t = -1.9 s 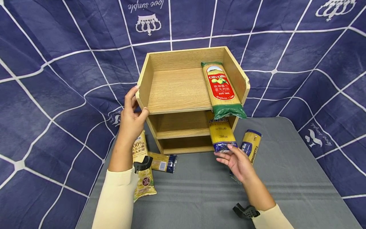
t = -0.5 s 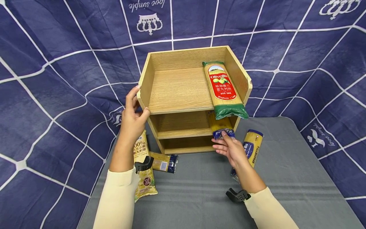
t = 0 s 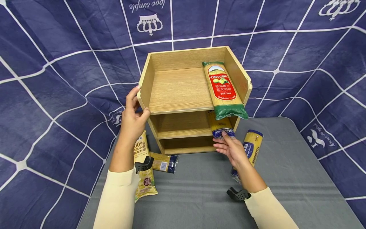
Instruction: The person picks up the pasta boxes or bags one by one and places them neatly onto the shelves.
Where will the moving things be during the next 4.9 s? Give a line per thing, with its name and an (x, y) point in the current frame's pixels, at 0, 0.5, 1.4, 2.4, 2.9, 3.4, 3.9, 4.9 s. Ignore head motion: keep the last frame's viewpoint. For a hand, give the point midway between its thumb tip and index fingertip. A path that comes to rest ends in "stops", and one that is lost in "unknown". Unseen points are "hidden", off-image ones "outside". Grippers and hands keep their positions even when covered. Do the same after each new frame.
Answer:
right hand: (219, 135) (226, 143) (250, 153) (253, 162) (249, 161) (246, 157) (244, 162) (253, 160)

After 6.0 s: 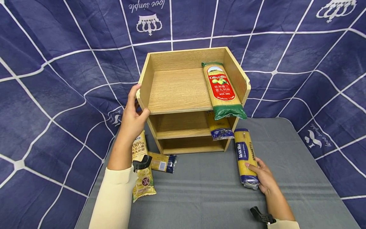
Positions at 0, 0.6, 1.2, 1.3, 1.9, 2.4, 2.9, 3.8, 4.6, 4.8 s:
blue and yellow spaghetti bag: (246, 158) (248, 155) (250, 153) (251, 153) (252, 154) (252, 154) (247, 155) (225, 158) (212, 155) (210, 154)
right hand: (248, 162) (251, 162) (253, 163) (254, 163) (254, 165) (254, 166) (250, 168) (232, 168) (218, 163) (216, 162)

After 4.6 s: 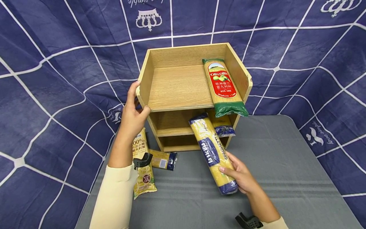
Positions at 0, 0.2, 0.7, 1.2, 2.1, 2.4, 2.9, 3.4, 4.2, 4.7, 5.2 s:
blue and yellow spaghetti bag: (213, 153) (211, 152) (205, 149) (204, 146) (202, 135) (203, 133) (203, 133) (203, 133) (202, 129) (202, 125) (202, 124)
right hand: (219, 161) (216, 160) (209, 156) (208, 152) (205, 143) (205, 142) (207, 150) (206, 156) (203, 147) (202, 139) (201, 146)

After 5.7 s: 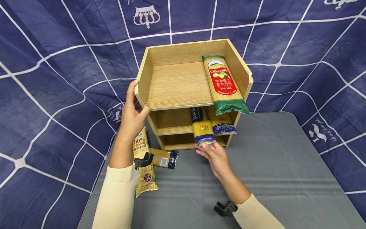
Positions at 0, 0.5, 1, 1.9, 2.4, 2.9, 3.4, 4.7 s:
left hand: (139, 92) (138, 92) (139, 93) (137, 93) (136, 98) (137, 108) (135, 115) (132, 140)
right hand: (201, 142) (199, 138) (196, 135) (193, 145) (196, 140) (210, 130) (237, 114) (250, 69)

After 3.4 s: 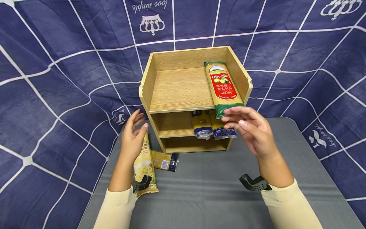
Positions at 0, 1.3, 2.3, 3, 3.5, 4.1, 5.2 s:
pale yellow 100% durum pasta bag: (143, 160) (143, 160) (143, 160) (144, 162) (143, 162) (142, 164) (137, 155)
left hand: (139, 117) (135, 141) (129, 158) (130, 168) (137, 170) (138, 170) (132, 163)
right hand: (236, 116) (249, 75) (244, 73) stops

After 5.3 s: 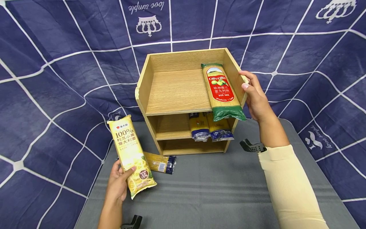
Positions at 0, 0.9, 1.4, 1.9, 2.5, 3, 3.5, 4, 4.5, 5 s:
pale yellow 100% durum pasta bag: (131, 156) (121, 140) (122, 134) (143, 131) (170, 132) (178, 129) (185, 121) (191, 115) (199, 114) (198, 114)
left hand: (127, 164) (120, 154) (124, 152) (142, 150) (162, 143) (170, 134) (176, 124) (182, 117) (191, 117) (187, 131)

